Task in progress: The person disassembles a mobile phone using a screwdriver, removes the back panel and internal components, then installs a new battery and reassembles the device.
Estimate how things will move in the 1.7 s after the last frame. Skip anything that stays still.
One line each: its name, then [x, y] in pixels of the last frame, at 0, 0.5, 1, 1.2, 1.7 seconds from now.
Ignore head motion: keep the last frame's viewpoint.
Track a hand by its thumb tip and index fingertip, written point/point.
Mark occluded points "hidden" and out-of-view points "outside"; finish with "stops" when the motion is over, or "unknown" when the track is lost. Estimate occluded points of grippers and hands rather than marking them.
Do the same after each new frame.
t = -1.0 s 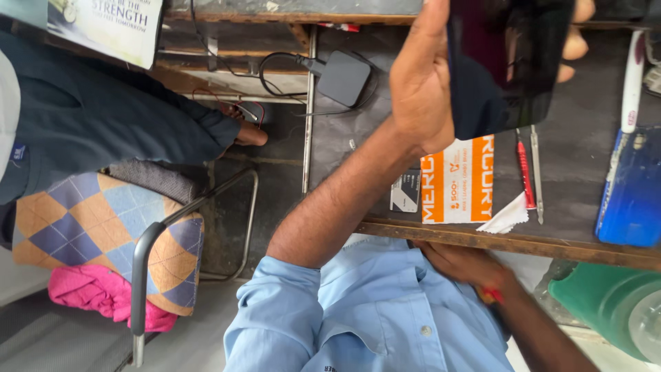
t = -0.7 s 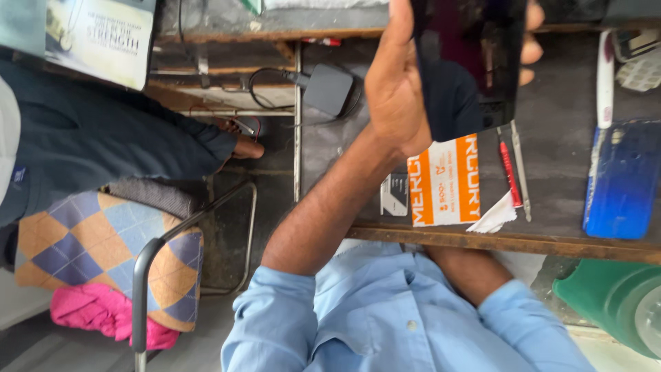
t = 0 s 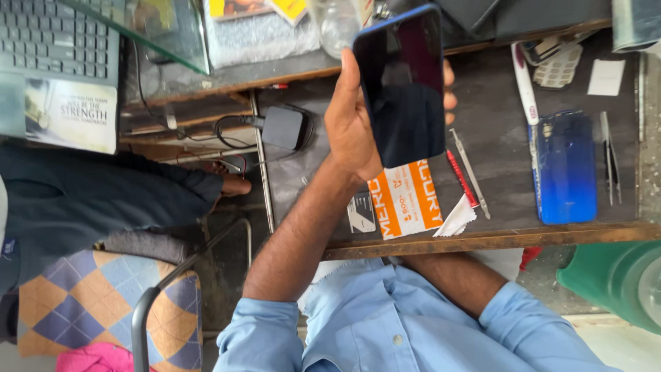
black-screen smartphone with blue frame: [403, 86] [439, 137] [453, 96] stops
left hand: [339, 51]/[429, 55] [437, 106]/[451, 107] [453, 88]/[436, 59] [457, 89]/[436, 53] [460, 78]/[433, 58]
right hand: [361, 216]/[362, 195] [373, 228]/[376, 206] [417, 300]/[415, 277] [518, 241]/[552, 226] [509, 195]/[580, 173]

